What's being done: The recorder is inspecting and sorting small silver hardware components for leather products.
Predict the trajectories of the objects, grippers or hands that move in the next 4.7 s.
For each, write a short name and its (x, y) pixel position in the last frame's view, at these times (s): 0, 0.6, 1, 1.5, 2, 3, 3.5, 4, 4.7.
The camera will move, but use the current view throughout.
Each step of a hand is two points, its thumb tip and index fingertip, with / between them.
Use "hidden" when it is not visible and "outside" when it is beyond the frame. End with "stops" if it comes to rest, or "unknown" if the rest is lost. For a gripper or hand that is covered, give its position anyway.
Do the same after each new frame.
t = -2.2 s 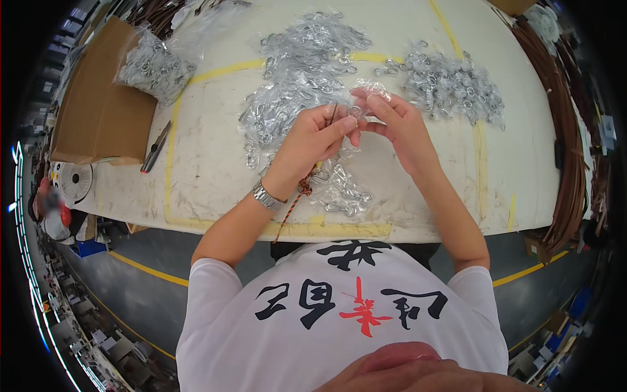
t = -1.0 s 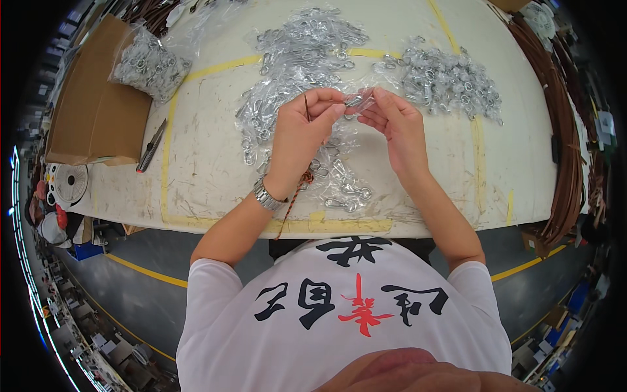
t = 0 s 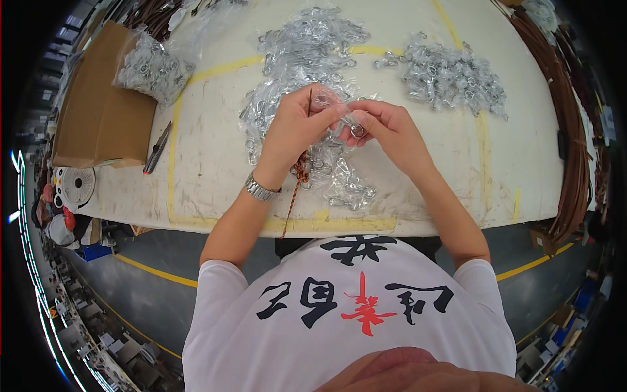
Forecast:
small snips with braided cord: (305, 147) (310, 139) (300, 125) (317, 158) (293, 117) (296, 139) (308, 134) (304, 125) (331, 151)
silver snap hook: (354, 126) (356, 119) (357, 114) (351, 109) (379, 65) hidden hidden hidden hidden
small clear plastic bag: (331, 104) (340, 111) (362, 108) (354, 111) (380, 66) hidden hidden hidden hidden
silver snap hook: hidden hidden hidden hidden hidden (348, 96) (353, 108) (340, 103) (365, 112)
small clear plastic bag: hidden hidden hidden hidden hidden (346, 98) (349, 101) (339, 104) (364, 113)
left hand: (344, 107)/(345, 106) (345, 117)/(350, 109) (328, 105)/(333, 87) (347, 114)/(361, 98) (309, 81)/(322, 82) (335, 90)/(340, 92) (340, 93)/(338, 78) (329, 99)/(329, 101) (368, 125)/(372, 128)
right hand: (355, 115)/(344, 110) (360, 119)/(348, 130) (364, 110)/(354, 118) (358, 117)/(353, 123) (389, 70)/(379, 59) (357, 86)/(358, 80) (373, 106)/(369, 92) (352, 99)/(351, 100) (380, 96)/(375, 97)

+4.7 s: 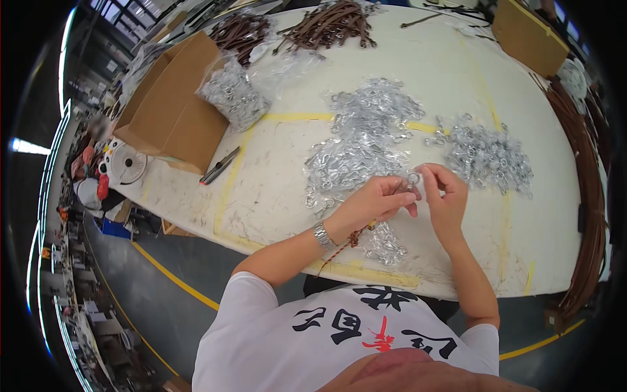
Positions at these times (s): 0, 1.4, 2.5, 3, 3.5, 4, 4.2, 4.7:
small snips with braided cord: (378, 211) (365, 192) (376, 207) (363, 201) (363, 202) (365, 201) (368, 210) (371, 210)
silver snap hook: (411, 182) (388, 164) (406, 172) (401, 192) (394, 182) (403, 179) (405, 179) (401, 174)
small clear plastic bag: (410, 183) (419, 168) (400, 169) (391, 171) (390, 176) (396, 176) stops
left hand: (413, 194)/(415, 197) (393, 165)/(399, 168) (402, 177)/(405, 165) (399, 178)/(399, 178) (395, 169)/(399, 171) (394, 175)/(410, 169) (399, 186)/(414, 172) (395, 178)/(404, 168)
right hand: (426, 170)/(421, 171) (435, 162)/(421, 165) (416, 173)/(403, 173) (404, 185)/(396, 195) (401, 192)/(398, 186) (410, 184)/(404, 186) (411, 185)/(404, 185) (406, 182)/(401, 180)

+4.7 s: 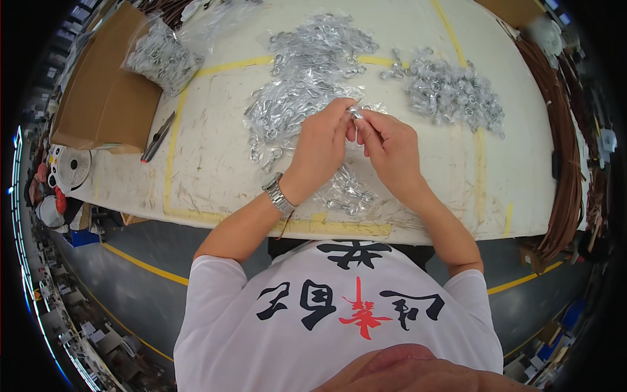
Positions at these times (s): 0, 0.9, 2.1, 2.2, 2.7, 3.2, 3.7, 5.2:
small snips with braided cord: (323, 157) (312, 129) (305, 144) (310, 146) (311, 143) (326, 155) (328, 144) (324, 136)
silver snap hook in clear plastic: hidden hidden (357, 115) (361, 119) (355, 122) (370, 124) (365, 119) (351, 125)
pile of wrapped silver hooks: (452, 93) (468, 91) stops
left hand: (347, 118)/(357, 105) (333, 98)/(345, 101) (347, 105)/(350, 96) (350, 111)/(357, 114) (346, 114)/(341, 120) (363, 130)/(368, 134) (358, 127)/(365, 121) (350, 122)/(348, 122)
right hand: (361, 121)/(355, 120) (432, 79)/(427, 67) (364, 117)/(360, 130) (368, 121)/(363, 135) (372, 114)/(362, 124) (385, 110)/(380, 114) (381, 106)/(362, 110) (357, 139)/(353, 122)

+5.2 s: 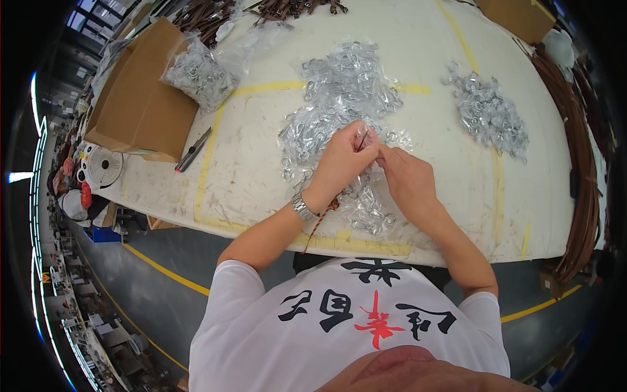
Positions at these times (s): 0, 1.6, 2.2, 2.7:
small snips with braided cord: (353, 159) (329, 144) (357, 186) (355, 184)
silver snap hook in clear plastic: (377, 149) (379, 161) (393, 153) (387, 152)
left hand: (377, 145)/(375, 146) (341, 115)/(350, 111) (383, 161)/(400, 134) (381, 153)/(396, 141)
right hand: (383, 162)/(379, 145) (387, 161)/(382, 163) (399, 152)/(391, 153) (392, 156)/(383, 157)

